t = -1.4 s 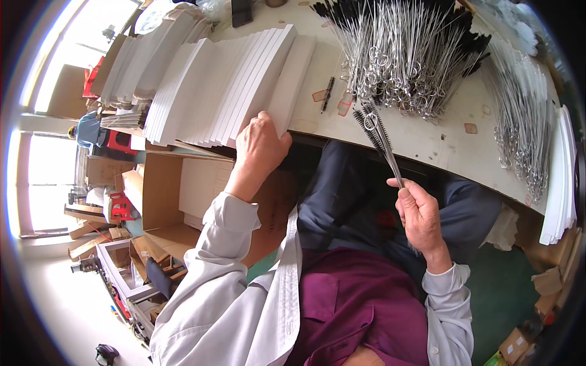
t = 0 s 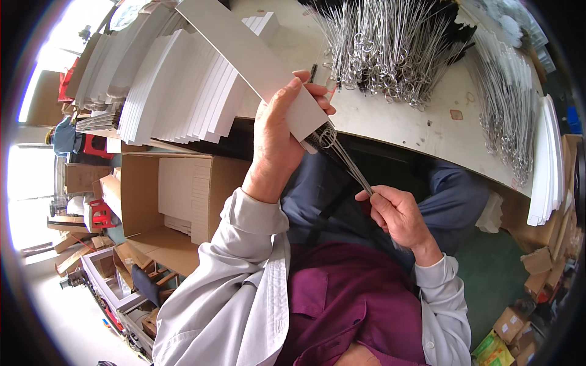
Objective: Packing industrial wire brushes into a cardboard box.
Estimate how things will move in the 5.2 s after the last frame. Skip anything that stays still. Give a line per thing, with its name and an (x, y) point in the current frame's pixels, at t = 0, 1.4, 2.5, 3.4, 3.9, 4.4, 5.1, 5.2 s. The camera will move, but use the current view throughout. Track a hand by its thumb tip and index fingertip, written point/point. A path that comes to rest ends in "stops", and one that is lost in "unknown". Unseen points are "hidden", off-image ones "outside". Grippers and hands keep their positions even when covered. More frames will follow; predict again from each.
long white cardboard box: (256, 64) (329, 101) (327, 184) (333, 193) (349, 200) (360, 192) (366, 192) (366, 193)
bunch of black and white wire brushes: (350, 167) (408, 169) (398, 184) (390, 186) hidden hidden hidden hidden
left hand: (293, 80)/(307, 74) (383, 154)/(388, 158) (349, 195)/(357, 165) (351, 203)/(354, 177) (360, 205)/(356, 187) (367, 207)/(361, 177) (379, 207)/(375, 170) (377, 205)/(377, 172)
right hand: (372, 195)/(359, 200) (387, 167)/(382, 172) (414, 171)/(404, 172) (399, 180)/(401, 176) (389, 182)/(393, 176) (395, 189)/(392, 180) (387, 191)/(386, 184) (387, 189)/(386, 184)

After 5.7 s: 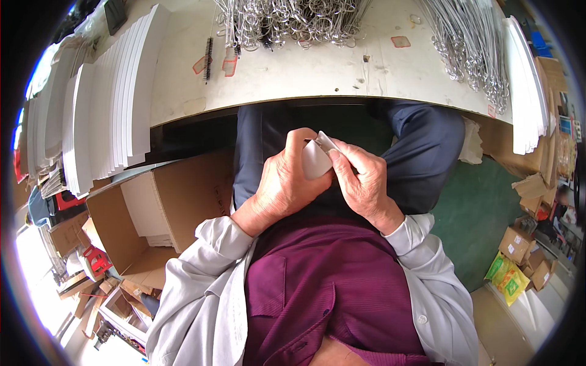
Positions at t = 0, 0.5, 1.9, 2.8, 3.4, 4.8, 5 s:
long white cardboard box: (313, 161) (317, 163) (315, 167) (309, 165) (292, 170) hidden hidden
left hand: (329, 170)/(316, 136) (331, 173)/(319, 138) (321, 175)/(312, 151) (318, 176)/(305, 145) (301, 185)/(290, 161) (172, 79)/(166, 67) (184, 66)/(180, 58)
right hand: (332, 149)/(327, 136) (339, 153)/(330, 157) (326, 148)/(325, 152) (311, 172)/(313, 141) (335, 134)/(332, 108) (415, 78)/(417, 74) (492, 110)/(498, 106)

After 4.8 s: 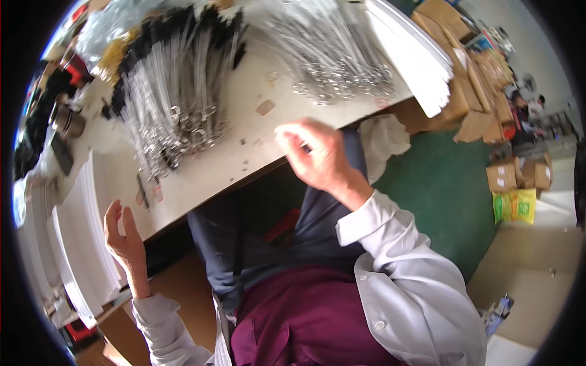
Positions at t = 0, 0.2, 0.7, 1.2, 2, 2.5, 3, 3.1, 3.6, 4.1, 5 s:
long white cardboard box: hidden hidden (405, 53) (405, 53) (411, 58) (274, 66) (213, 197) (212, 197) (204, 199) (204, 206) (201, 205)
left hand: (127, 211)/(118, 202) (131, 197)/(125, 190) (133, 198)/(127, 191) (133, 199)/(129, 194) (133, 197)/(130, 193) (150, 215)/(151, 217) (244, 205)/(232, 163) (249, 202)/(238, 161) (231, 197)/(221, 164) (236, 199)/(227, 164) (237, 199)/(230, 168)
right hand: (286, 134)/(287, 129) (382, 102)/(386, 95) (419, 100)/(427, 83) (425, 96)/(432, 81) (432, 96)/(445, 79) (358, 123)/(364, 78) (279, 190)/(250, 163) (275, 187)/(250, 162) (275, 177)/(274, 152) (262, 181)/(264, 168) (270, 171)/(266, 175)

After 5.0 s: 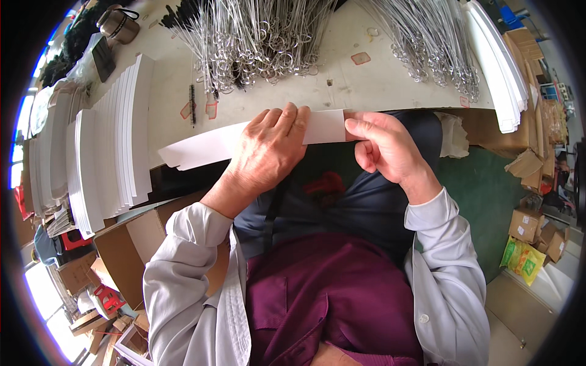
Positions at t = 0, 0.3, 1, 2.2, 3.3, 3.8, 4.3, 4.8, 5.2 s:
long white cardboard box: (256, 135) (270, 137) (283, 130) (278, 116) (275, 160) (276, 173) (281, 174) (290, 168) (293, 174)
left hand: (297, 141)/(303, 106) (307, 141)/(312, 105) (290, 149)/(286, 107) (298, 133)/(282, 96) (259, 191)/(251, 146) (289, 181)/(274, 154) (292, 185)/(279, 153) (301, 182)/(291, 145) (303, 186)/(291, 165)
right hand: (349, 122)/(338, 125) (337, 138)/(340, 94) (325, 140)/(319, 100) (320, 131)/(314, 87) (342, 130)/(328, 109) (327, 151)/(334, 120) (314, 158)/(315, 145) (299, 170)/(302, 175) (300, 174)/(301, 157)

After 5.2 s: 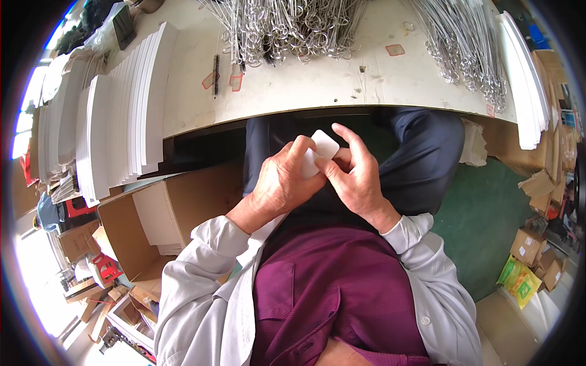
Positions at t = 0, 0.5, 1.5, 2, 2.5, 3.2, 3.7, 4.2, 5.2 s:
long white cardboard box: (313, 157) (310, 169) (311, 170) (310, 166) (304, 165) (171, 119) (190, 59) stops
bunch of black-bristled wire brushes: hidden hidden hidden hidden hidden hidden hidden (243, 24) outside
left hand: (322, 171)/(312, 148) (325, 173)/(306, 141) (318, 181)/(305, 154) (318, 178)/(304, 148) (319, 176)/(302, 147) (195, 64)/(173, 66) (240, 70)/(240, 67) (240, 67)/(239, 72) (137, 45)/(145, 53)
right hand: (321, 159)/(324, 141) (321, 156)/(317, 150) (328, 148)/(329, 156) (316, 164)/(320, 140) (312, 165)/(315, 139) (367, 69)/(370, 63) (367, 73)/(367, 69) (367, 74)/(368, 69) (248, 45)/(241, 20)

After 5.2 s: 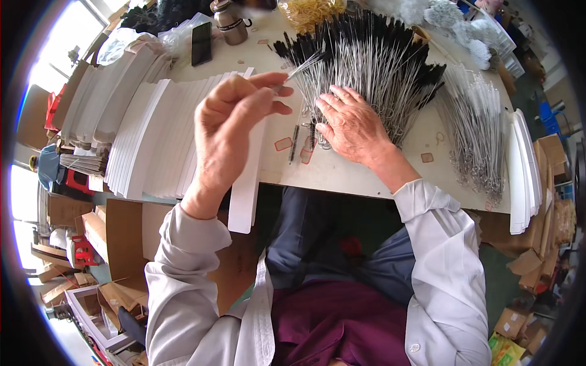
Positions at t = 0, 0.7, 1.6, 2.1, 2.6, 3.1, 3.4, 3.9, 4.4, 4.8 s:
bunch of black-bristled wire brushes: (305, 64) (418, 120) (477, 173) (478, 173) (476, 172) (476, 170) (478, 169) (470, 130) (468, 127) (462, 128)
bunch of white-bristled wire brushes: hidden hidden hidden (466, 133) (464, 133) (478, 132) (477, 115) (472, 106) (486, 95) (454, 152)
left hand: (268, 95)/(272, 107) (372, 215)/(360, 214) (441, 168)/(437, 164) (461, 148)/(457, 141) (456, 154)/(452, 147) (470, 135)/(470, 134) (471, 117)/(469, 117) (464, 110)/(462, 111) (479, 47)/(477, 52) (466, 43)/(468, 61)
right hand: (321, 123)/(320, 99) (426, 119)/(381, 112) (472, 176)/(459, 172) (469, 177)/(456, 175) (467, 177)/(455, 175) (467, 176)/(454, 175) (467, 175)/(454, 176) (470, 124)/(459, 125) (467, 121)/(456, 121) (462, 126)/(446, 133)

